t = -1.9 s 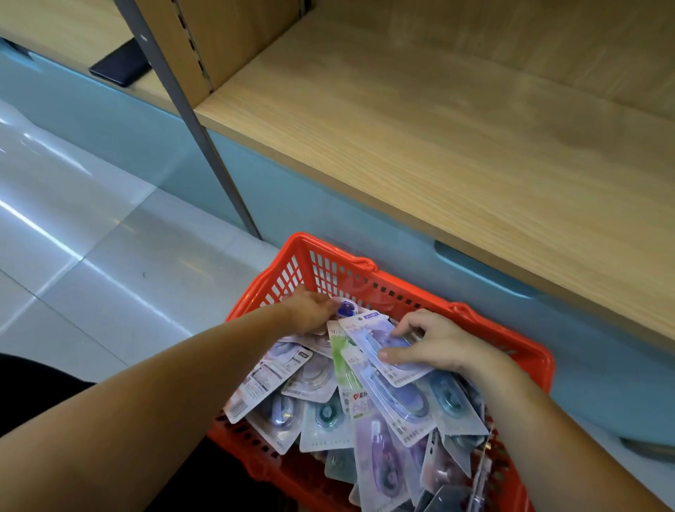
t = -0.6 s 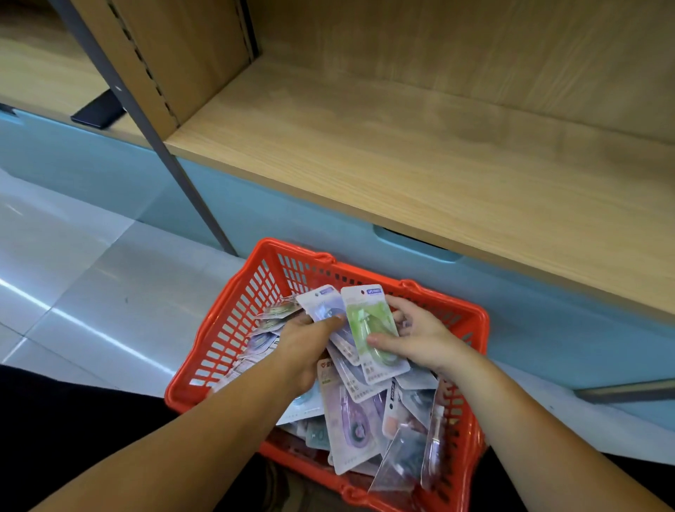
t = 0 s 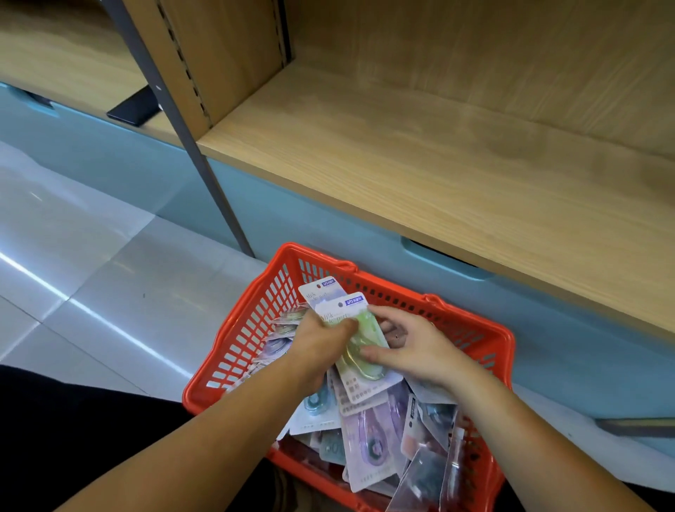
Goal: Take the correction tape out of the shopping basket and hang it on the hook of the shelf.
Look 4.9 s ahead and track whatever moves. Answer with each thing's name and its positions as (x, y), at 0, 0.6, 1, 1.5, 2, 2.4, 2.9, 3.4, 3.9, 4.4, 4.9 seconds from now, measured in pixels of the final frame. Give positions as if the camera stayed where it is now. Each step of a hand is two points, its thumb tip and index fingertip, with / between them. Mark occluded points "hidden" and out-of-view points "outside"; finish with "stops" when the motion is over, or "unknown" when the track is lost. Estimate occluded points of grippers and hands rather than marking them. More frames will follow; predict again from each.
green correction tape pack: (359, 346) (348, 355) (370, 313) outside hidden hidden hidden hidden hidden hidden hidden
blue Milk correction tape pack: (325, 295) (344, 280) (396, 248) outside hidden hidden hidden hidden hidden hidden hidden
blue Milk correction tape pack: (356, 397) (333, 404) (369, 381) (646, 354) hidden hidden hidden hidden hidden hidden hidden
left hand: (355, 322)/(351, 311) (346, 327)/(350, 310) (376, 261)/(356, 288) outside/(656, 164) unknown
right hand: (356, 354)/(361, 311) (357, 311)/(354, 307) (380, 304)/(388, 272) outside unknown

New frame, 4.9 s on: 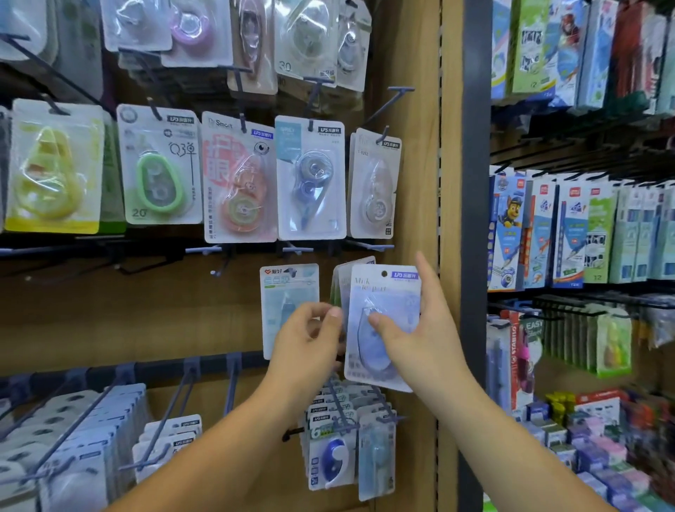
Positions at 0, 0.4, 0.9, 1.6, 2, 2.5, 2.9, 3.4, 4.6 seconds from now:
blue Milk correction tape pack: (382, 325) (368, 318) (354, 300) (367, 271) stops
left hand: (336, 307)/(337, 306) (363, 341)/(338, 285) (344, 317)/(332, 277) outside outside outside outside outside outside
right hand: (377, 315)/(414, 250) (361, 308)/(393, 250) (360, 319)/(375, 282) outside outside outside outside outside outside

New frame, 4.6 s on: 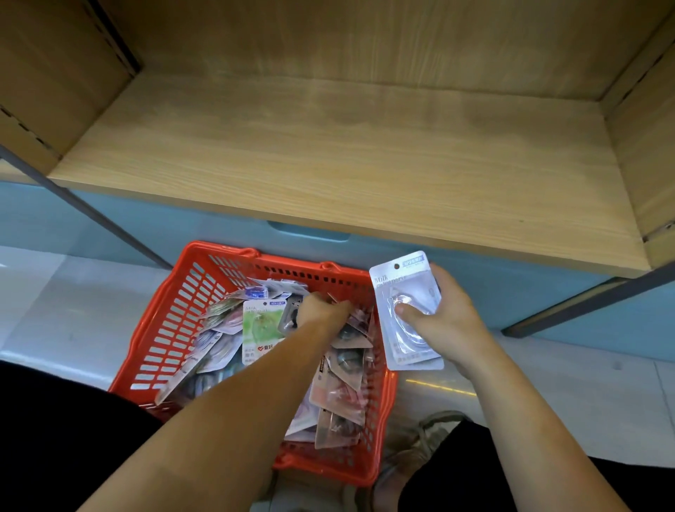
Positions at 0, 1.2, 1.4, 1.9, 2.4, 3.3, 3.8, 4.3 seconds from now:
white Milk correction tape pack: (409, 309) (332, 304) (326, 298) (365, 226) hidden hidden hidden hidden
teal correction tape pack: (417, 363) (297, 334) (290, 326) (314, 251) hidden hidden hidden hidden
blue Milk correction tape pack: hidden (282, 332) (277, 314) (293, 225) outside hidden hidden hidden
teal correction tape pack: hidden (283, 391) (282, 374) (282, 374) hidden hidden hidden hidden
left hand: (352, 302)/(344, 307) (278, 283)/(281, 291) (280, 269)/(284, 284) (331, 264)/(328, 201) outside unknown
right hand: (399, 305)/(409, 269) (339, 312)/(346, 263) (332, 301)/(336, 258) (371, 218)/(388, 174) unknown

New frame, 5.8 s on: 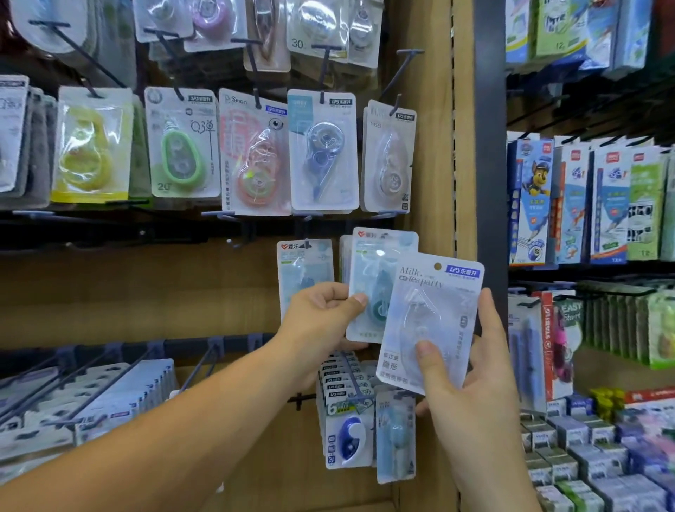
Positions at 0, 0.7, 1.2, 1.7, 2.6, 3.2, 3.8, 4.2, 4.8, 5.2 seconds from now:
white Milk correction tape pack: (429, 325) (429, 320) (416, 322) (400, 338) (453, 314) (392, 291) (402, 298) (401, 279) (417, 275) (382, 277)
teal correction tape pack: (374, 285) (368, 285) (366, 287) (360, 267) (389, 280) (299, 288) (300, 282) (302, 276) stops
blue Milk correction tape pack: (345, 259) (345, 259) (345, 259) (345, 259) (345, 259) (345, 259) (345, 259) (345, 259) (369, 280) (342, 239)
left hand: (364, 294)/(366, 299) (359, 292)/(357, 301) (361, 291)/(341, 315) (386, 353)/(388, 333) (375, 291)/(388, 286) (281, 294)/(288, 299) (286, 298)/(265, 318) (356, 305)/(356, 289) (360, 297)/(361, 299) (363, 272)/(358, 251)
right hand: (418, 340)/(494, 287) (417, 339)/(491, 293) (412, 348)/(458, 303) (399, 351)/(435, 306) (449, 335)/(503, 294) (395, 317)/(435, 267) (406, 315)/(436, 269) (406, 294)/(435, 245) (419, 297)/(455, 245) (393, 292)/(411, 246)

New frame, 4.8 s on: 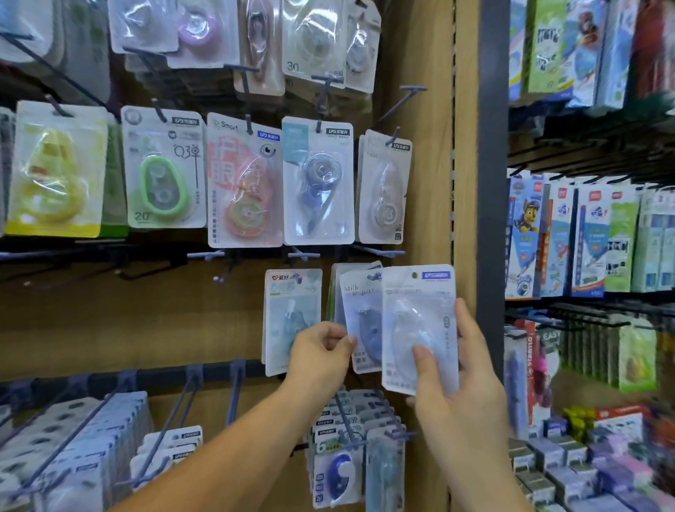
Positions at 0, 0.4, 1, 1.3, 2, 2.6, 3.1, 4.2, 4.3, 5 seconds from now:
white Milk correction tape pack: (420, 329) (379, 322) (364, 316) (369, 310) stops
blue Milk correction tape pack: (364, 319) (336, 277) hidden hidden hidden hidden hidden hidden hidden hidden
left hand: (352, 332)/(353, 334) (358, 312)/(353, 290) (328, 353)/(326, 323) (268, 441)/(271, 398) outside outside outside outside outside outside
right hand: (417, 345)/(457, 298) (388, 332)/(408, 286) (373, 333)/(390, 301) (336, 408)/(349, 366) outside outside outside outside outside outside

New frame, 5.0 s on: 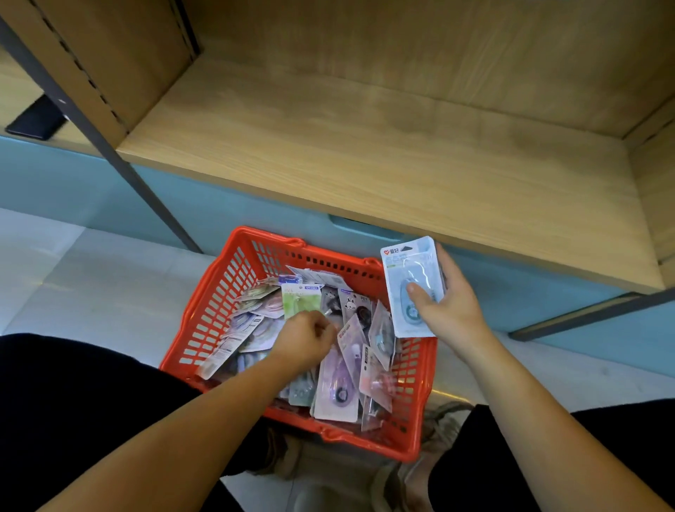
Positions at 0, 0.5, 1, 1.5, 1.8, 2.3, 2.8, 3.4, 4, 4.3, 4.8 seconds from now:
teal correction tape pack: (413, 288) (416, 309) (405, 272) (440, 233) (512, 180) outside hidden hidden hidden hidden hidden
purple correction tape pack: (353, 348) (360, 350) (365, 294) (403, 257) (456, 234) outside hidden hidden hidden hidden hidden
purple correction tape pack: (337, 389) (337, 389) (316, 332) (353, 300) (388, 264) (510, 110) outside hidden hidden hidden hidden
left hand: (335, 324)/(326, 335) (349, 344)/(347, 343) (337, 281)/(324, 264) (375, 246)/(362, 228) (409, 275)/(395, 228) (528, 89)/(484, 83) outside unknown
right hand: (413, 288)/(428, 245) (415, 312)/(427, 270) (393, 276)/(412, 232) (399, 251)/(427, 204) (451, 234)/(462, 192) (619, 46)/outside outside unknown

